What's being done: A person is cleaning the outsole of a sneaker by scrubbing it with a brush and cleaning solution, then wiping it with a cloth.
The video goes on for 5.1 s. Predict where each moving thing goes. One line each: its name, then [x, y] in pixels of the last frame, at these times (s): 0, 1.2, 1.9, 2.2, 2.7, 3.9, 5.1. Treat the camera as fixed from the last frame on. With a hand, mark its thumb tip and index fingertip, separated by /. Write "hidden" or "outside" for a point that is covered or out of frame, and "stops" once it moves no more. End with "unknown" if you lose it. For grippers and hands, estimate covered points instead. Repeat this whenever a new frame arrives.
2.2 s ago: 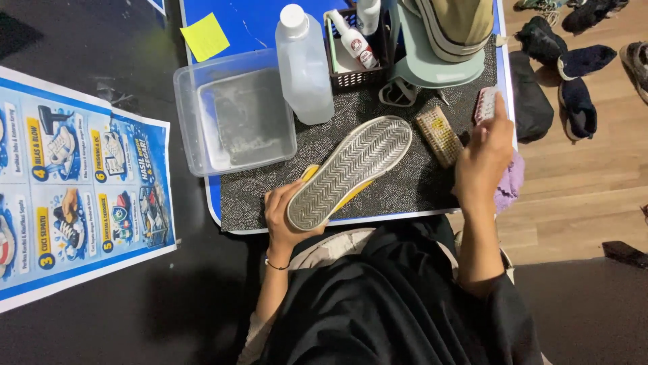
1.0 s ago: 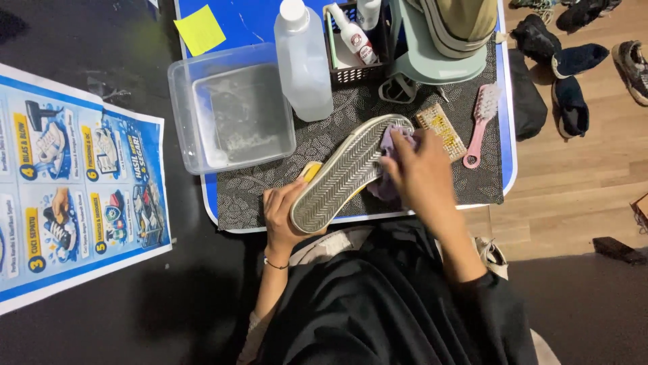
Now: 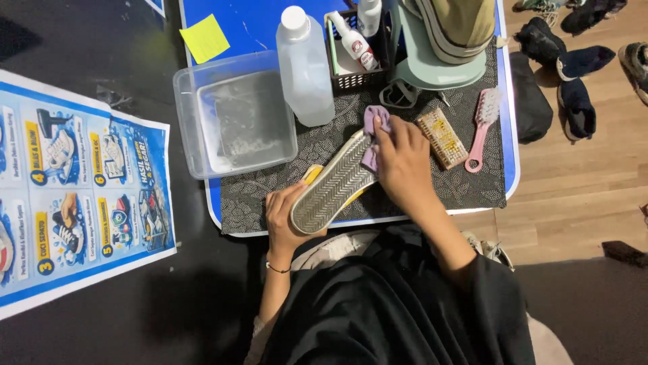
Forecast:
purple cloth: [376, 134] [306, 184] [401, 157] [399, 163] [399, 167] [408, 166] [411, 167]
left hand: [334, 228]/[307, 187] [324, 215]/[301, 196] [327, 222]/[301, 183] [328, 222]/[304, 182] [330, 225]/[304, 183] [329, 219]/[304, 181] [333, 222]/[307, 182]
right hand: [377, 147]/[377, 126] [304, 206]/[307, 186] [410, 169]/[394, 149] [407, 168]/[387, 166] [403, 180]/[387, 176] [418, 169]/[392, 172] [418, 170]/[401, 172]

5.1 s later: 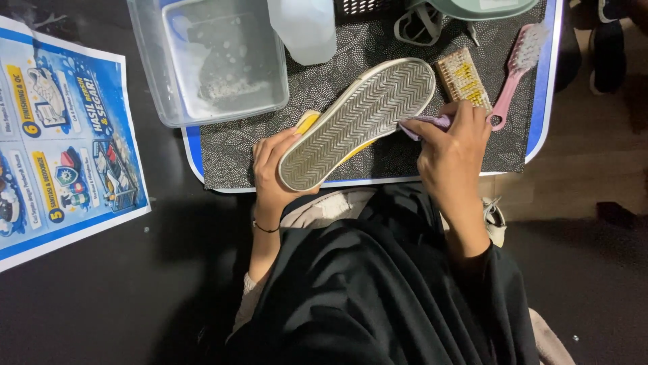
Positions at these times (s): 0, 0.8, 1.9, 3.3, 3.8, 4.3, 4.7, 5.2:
purple cloth: [423, 125] [421, 123] [418, 127] [411, 131] [419, 129] [407, 128] [407, 133] [416, 127]
right hand: [431, 128]/[410, 130] [430, 126]/[405, 130] [421, 130]/[403, 135] [410, 134]/[394, 142] [418, 131]/[406, 138] [404, 133]/[391, 138] [405, 141]/[396, 147] [416, 132]/[398, 135]

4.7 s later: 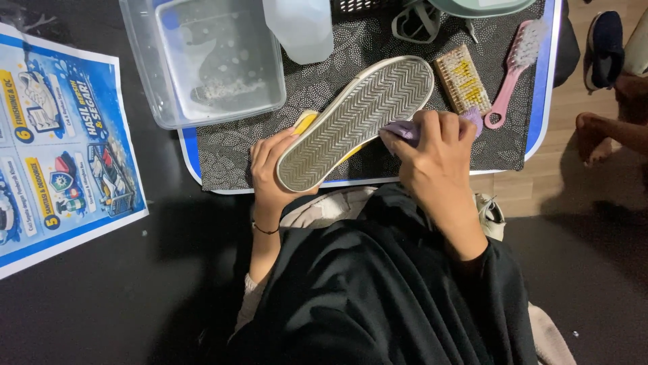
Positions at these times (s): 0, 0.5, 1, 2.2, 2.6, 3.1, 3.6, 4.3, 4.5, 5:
purple cloth: [405, 131] [414, 125] [401, 130] [394, 131] [400, 134] [388, 134] [402, 126] [403, 127] [391, 130] [376, 120]
right hand: [403, 139]/[394, 145] [415, 130]/[396, 132] [404, 137]/[385, 145] [398, 145]/[377, 139] [403, 139]/[387, 147] [391, 145]/[366, 140] [403, 131]/[381, 130] [405, 136]/[383, 131] [391, 142]/[370, 128] [378, 133]/[366, 121]

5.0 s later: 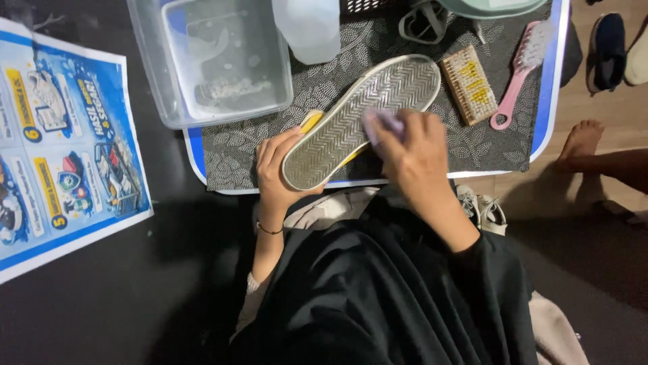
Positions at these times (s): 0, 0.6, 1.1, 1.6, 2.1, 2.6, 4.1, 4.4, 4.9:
purple cloth: [384, 124] [343, 160] [427, 125] [418, 120] [414, 118] [426, 120] [407, 122] [416, 122] [412, 122]
left hand: [332, 180]/[303, 135] [328, 180]/[302, 136] [315, 184]/[298, 136] stops
right hand: [385, 136]/[374, 124] [347, 174]/[334, 160] [445, 129]/[420, 97] [417, 133]/[400, 112] [417, 132]/[400, 111] [425, 134]/[410, 116] [410, 140]/[391, 122] [418, 136]/[401, 122] [412, 136]/[399, 123]

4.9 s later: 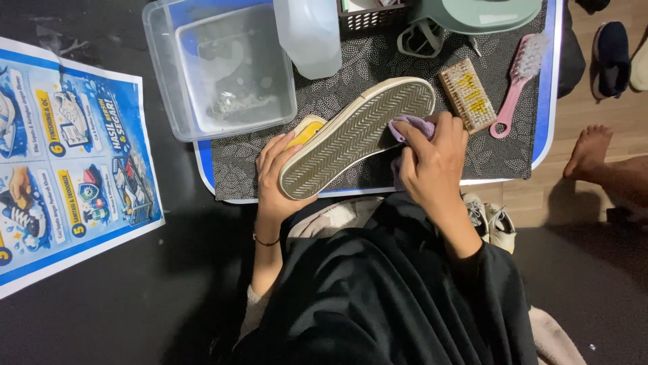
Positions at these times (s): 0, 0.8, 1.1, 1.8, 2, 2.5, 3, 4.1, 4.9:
purple cloth: [411, 130] [406, 132] [414, 133] [399, 137] [404, 138] [394, 141] [383, 144] [389, 142] [395, 142]
right hand: [412, 143]/[398, 131] [410, 146]/[390, 131] [416, 147]/[400, 135] [405, 149]/[384, 136] [409, 151]/[391, 139] [400, 151]/[381, 137] [388, 157]/[372, 142] [393, 154]/[377, 141] [400, 151]/[382, 141]

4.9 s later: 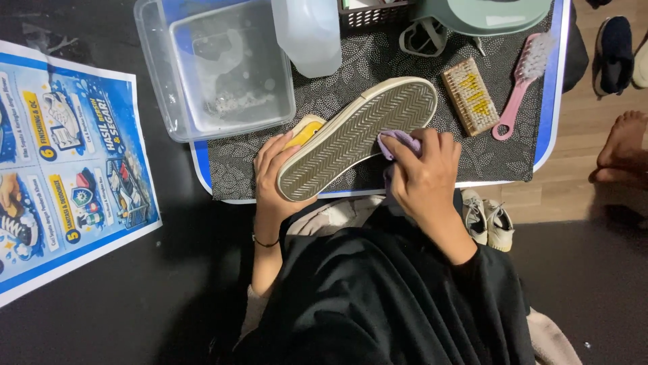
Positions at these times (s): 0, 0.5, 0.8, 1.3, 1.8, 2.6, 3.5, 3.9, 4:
purple cloth: [398, 144] [399, 144] [415, 151] [404, 147] [389, 153] [406, 161] stops
left hand: [323, 189]/[300, 148] [325, 168]/[301, 145] [319, 174]/[297, 142] [320, 184]/[296, 142] [322, 185]/[297, 142] [326, 192]/[303, 150] stops
right hand: [403, 154]/[385, 142] [405, 157]/[388, 145] [429, 136]/[424, 109] [398, 125]/[406, 128] [379, 135]/[384, 131] [377, 155]/[375, 152] [388, 162]/[382, 152] stops

